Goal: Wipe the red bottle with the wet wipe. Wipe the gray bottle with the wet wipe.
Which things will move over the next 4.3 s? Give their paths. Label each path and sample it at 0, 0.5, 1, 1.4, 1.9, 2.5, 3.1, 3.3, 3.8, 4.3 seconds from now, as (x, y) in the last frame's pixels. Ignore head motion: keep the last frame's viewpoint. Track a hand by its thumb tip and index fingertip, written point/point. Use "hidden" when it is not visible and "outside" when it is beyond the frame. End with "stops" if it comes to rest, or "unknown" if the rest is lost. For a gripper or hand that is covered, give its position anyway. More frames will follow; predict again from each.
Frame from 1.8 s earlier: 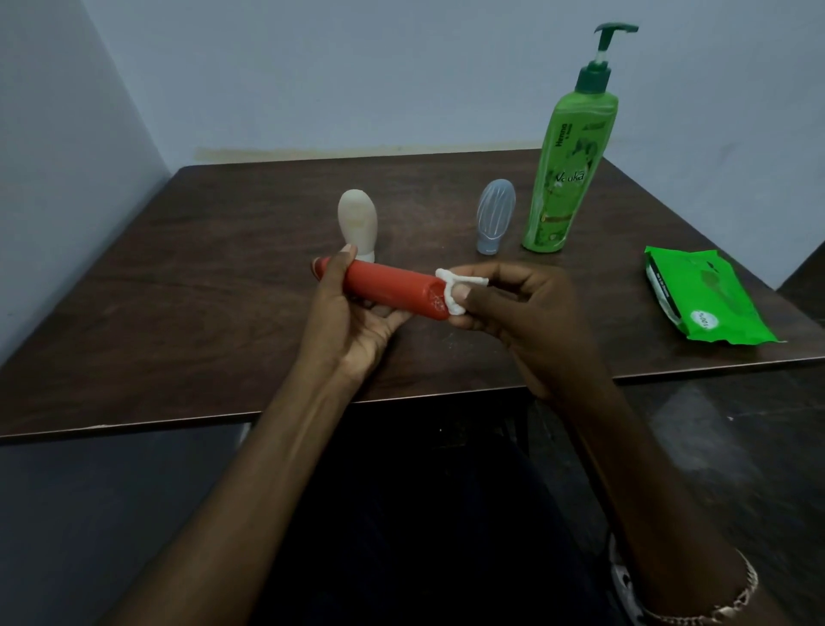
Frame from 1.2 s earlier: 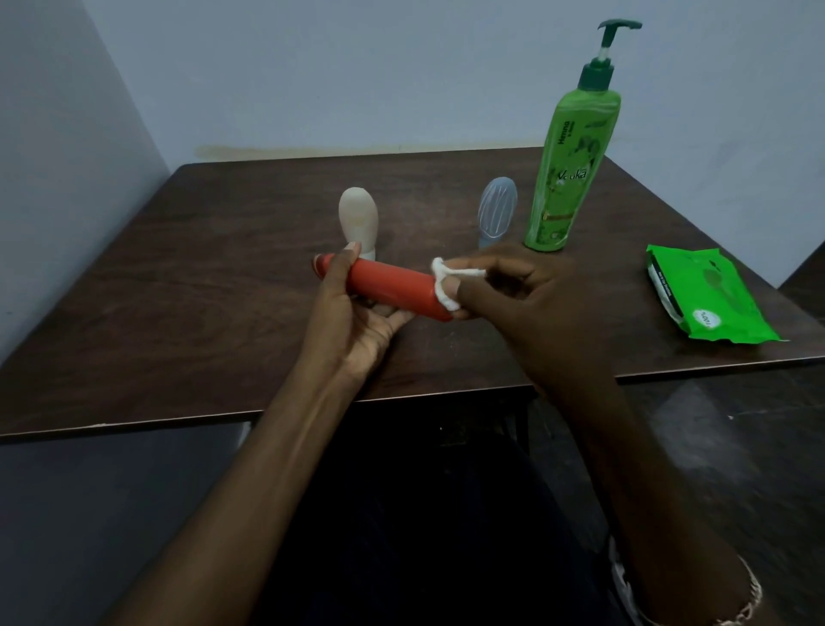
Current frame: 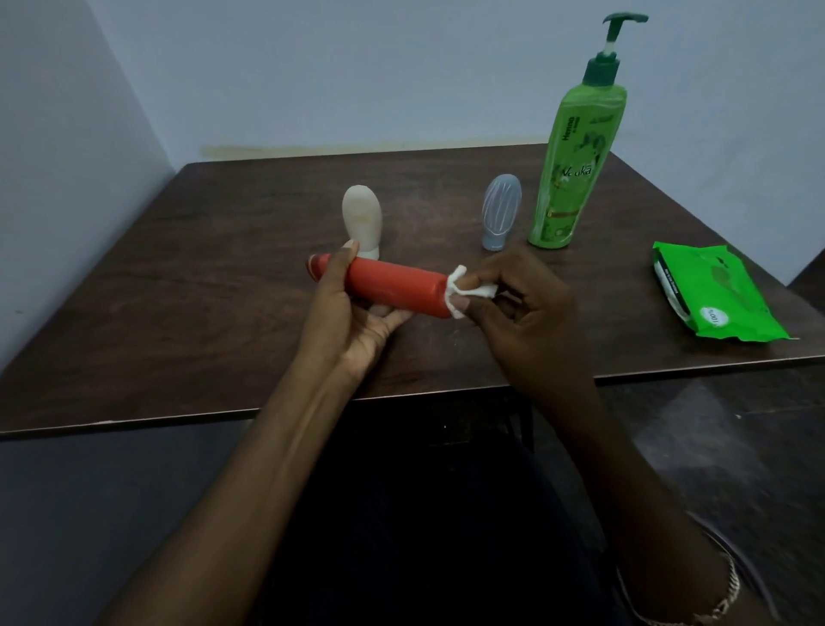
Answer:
red shampoo bottle: (383, 283) (380, 274) (416, 242) (444, 187) (441, 182) stops
white wet wipe: (460, 292) (478, 295) (499, 268) (510, 234) (534, 237) (535, 240) (536, 239) (537, 240) (538, 239) (552, 238)
left hand: (364, 243)/(373, 253) (367, 237)/(369, 246) (422, 199)/(408, 191) (470, 148)/(442, 125) (454, 156)/(438, 122) (451, 160)/(437, 117) (504, 209)/(490, 184) (501, 269)/(480, 248) (510, 239)/(478, 214) (508, 255)/(485, 229)
right hand: (456, 299)/(466, 287) (475, 304)/(484, 294) (502, 273)/(511, 262) (514, 234)/(518, 231) (534, 235)/(536, 219) (532, 238)/(535, 222) (535, 237)/(534, 228) (536, 237)/(534, 228) (537, 236)/(535, 225) (554, 235)/(552, 227)

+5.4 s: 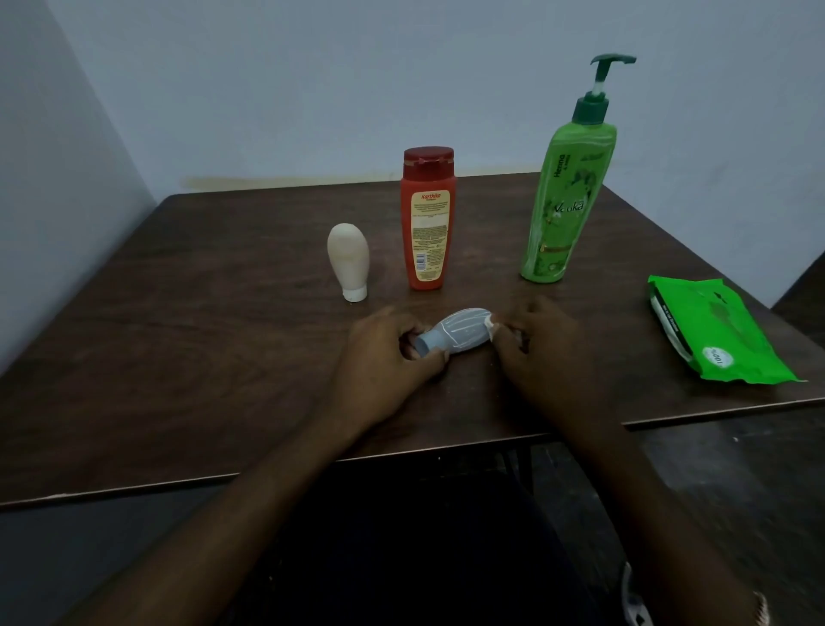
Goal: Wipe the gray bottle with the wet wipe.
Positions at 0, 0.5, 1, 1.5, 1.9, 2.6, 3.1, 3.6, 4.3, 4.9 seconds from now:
gray squeeze bottle: (456, 333) (453, 328) (455, 332) (458, 337) (448, 333) (442, 341) (463, 341) (462, 340) (438, 348) (459, 343)
white wet wipe: (491, 328) (455, 353) (487, 334) (483, 336) (448, 342) (443, 340) (494, 329) (494, 327) (451, 345) (496, 334)
left hand: (444, 350)/(429, 333) (444, 348)/(426, 341) (444, 351)/(425, 339) (443, 358)/(425, 343) (443, 361)/(427, 341) (444, 361)/(425, 348) (448, 367)/(435, 345) (448, 367)/(437, 342) (439, 366)/(432, 341) (440, 369)/(437, 341)
right hand: (496, 321)/(493, 318) (460, 346)/(455, 347) (495, 329)/(488, 324) (488, 330)/(483, 331) (457, 347)/(449, 340) (457, 346)/(441, 343) (501, 319)/(496, 309) (505, 318)/(495, 311) (457, 346)/(453, 343) (502, 324)/(496, 312)

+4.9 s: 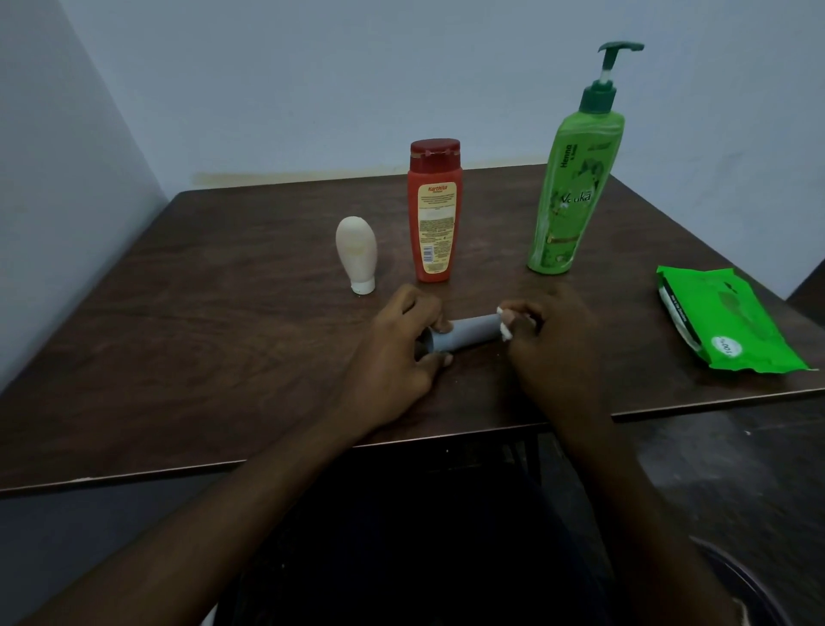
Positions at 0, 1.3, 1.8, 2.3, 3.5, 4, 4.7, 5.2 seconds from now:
gray squeeze bottle: (467, 333) (474, 334) (442, 337) (472, 336) (474, 333) (470, 330) (466, 329) (437, 335)
white wet wipe: (503, 324) (520, 328) (447, 347) (501, 335) (511, 330) (514, 324) (510, 321) (456, 331)
left hand: (447, 360)/(445, 331) (453, 356)/(447, 318) (453, 352)/(445, 327) (452, 362)/(448, 329) (459, 352)/(449, 321) (454, 350)/(446, 313) (452, 355)/(439, 316) (452, 343)/(440, 314)
right hand: (509, 314)/(503, 303) (526, 321)/(515, 307) (461, 355)/(451, 354) (516, 329)/(507, 325) (521, 320)/(513, 311) (521, 317)/(514, 306) (515, 309)/(506, 297) (451, 327)/(447, 327)

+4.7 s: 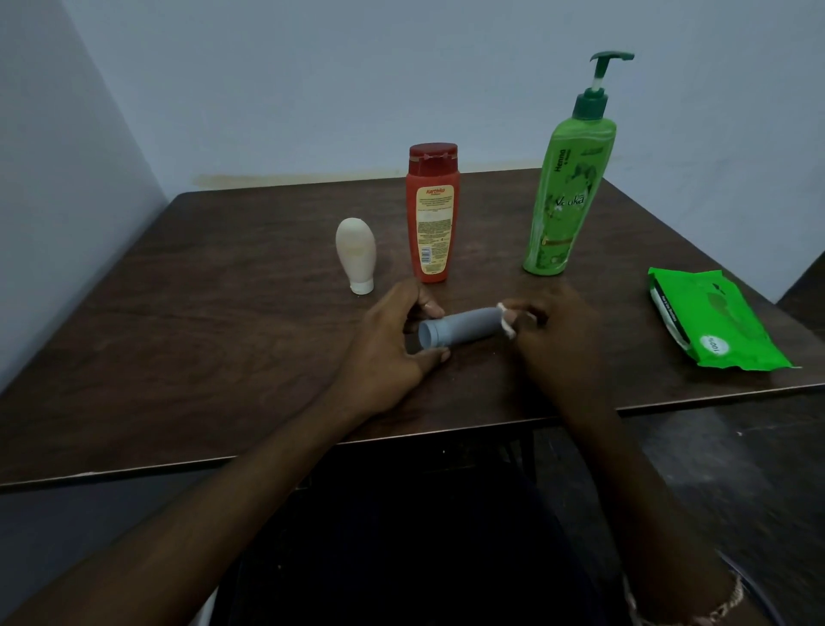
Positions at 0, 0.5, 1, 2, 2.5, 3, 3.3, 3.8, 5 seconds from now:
gray squeeze bottle: (463, 328) (435, 333) (463, 324) (444, 298) (413, 297) (432, 324) (449, 338) (448, 322) (439, 323)
white wet wipe: (505, 320) (453, 329) (514, 330) (499, 301) (464, 316) (456, 309) (463, 311) (494, 322) (484, 316)
left hand: (449, 353)/(437, 315) (449, 341)/(438, 313) (447, 348)/(432, 303) (420, 302)/(412, 276) (432, 297)/(429, 288) (450, 339)/(451, 321) (454, 348)/(455, 334) (465, 336)/(451, 326) (459, 341)/(465, 308)
right hand: (510, 309)/(502, 297) (448, 326)/(445, 326) (512, 321)/(503, 309) (502, 301)/(503, 286) (474, 312)/(474, 292) (475, 333)/(461, 306) (468, 305)/(465, 315) (495, 318)/(465, 310) (486, 316)/(484, 307)

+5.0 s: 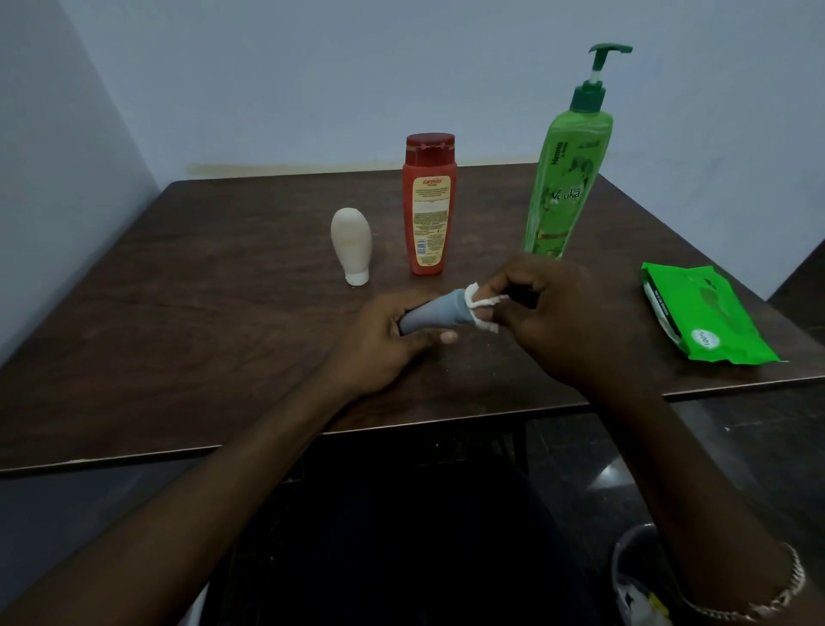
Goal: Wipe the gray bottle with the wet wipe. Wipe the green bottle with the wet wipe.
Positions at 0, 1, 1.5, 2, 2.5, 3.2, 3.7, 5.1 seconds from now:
gray squeeze bottle: (434, 314) (437, 315) (440, 316) (449, 281) (504, 221) (492, 234) stops
green pump bottle: (567, 182) (567, 182) (567, 182) (567, 182) (567, 182) (567, 182) (567, 182) (544, 204)
white wet wipe: (480, 307) (468, 296) (477, 300) (557, 281) (580, 266) (577, 268) (577, 268) (596, 263)
left hand: (453, 332)/(460, 299) (456, 332)/(465, 308) (458, 337)/(464, 309) (458, 300)/(445, 275) (517, 217)/(514, 183) (487, 228)/(498, 203) (499, 217)/(502, 192) (555, 155)/(524, 112)
right hand: (481, 307)/(479, 298) (466, 295)/(466, 290) (478, 294)/(474, 291) (558, 274)/(557, 271) (587, 266)/(588, 261) (582, 266)/(582, 257) (580, 267)/(580, 258) (602, 266)/(599, 247)

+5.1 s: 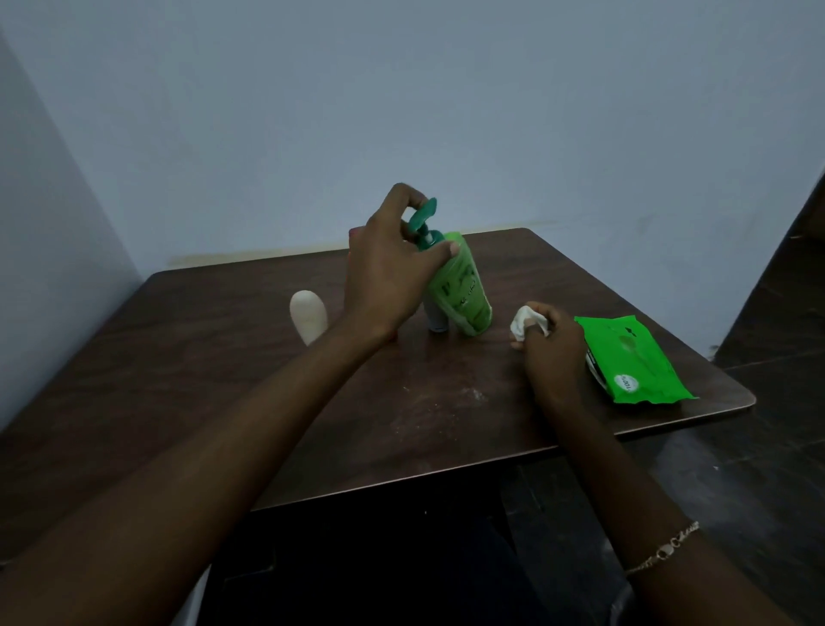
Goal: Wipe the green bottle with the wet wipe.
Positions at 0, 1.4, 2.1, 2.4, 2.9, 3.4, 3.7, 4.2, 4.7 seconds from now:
green pump bottle: (456, 280) (414, 371) (414, 366) (415, 375) (419, 369) (417, 374) (416, 379) (418, 376) (421, 385)
white wet wipe: (526, 321) (499, 353) (365, 396) (479, 362) (361, 405) (353, 421) (436, 387) (414, 383) (493, 363)
left hand: (458, 242)/(428, 212) (346, 389)/(349, 389) (341, 390)/(344, 394) (343, 392)/(346, 392) (346, 393)/(348, 394) (347, 395)/(348, 393) (346, 398)/(348, 395) stops
right hand: (531, 324)/(527, 307) (504, 357)/(499, 342) (371, 400)/(366, 398) (486, 365)/(481, 358) (372, 422)/(362, 409) (362, 429)/(360, 427) (449, 390)/(437, 381) (414, 393)/(412, 391) (495, 361)/(497, 357)

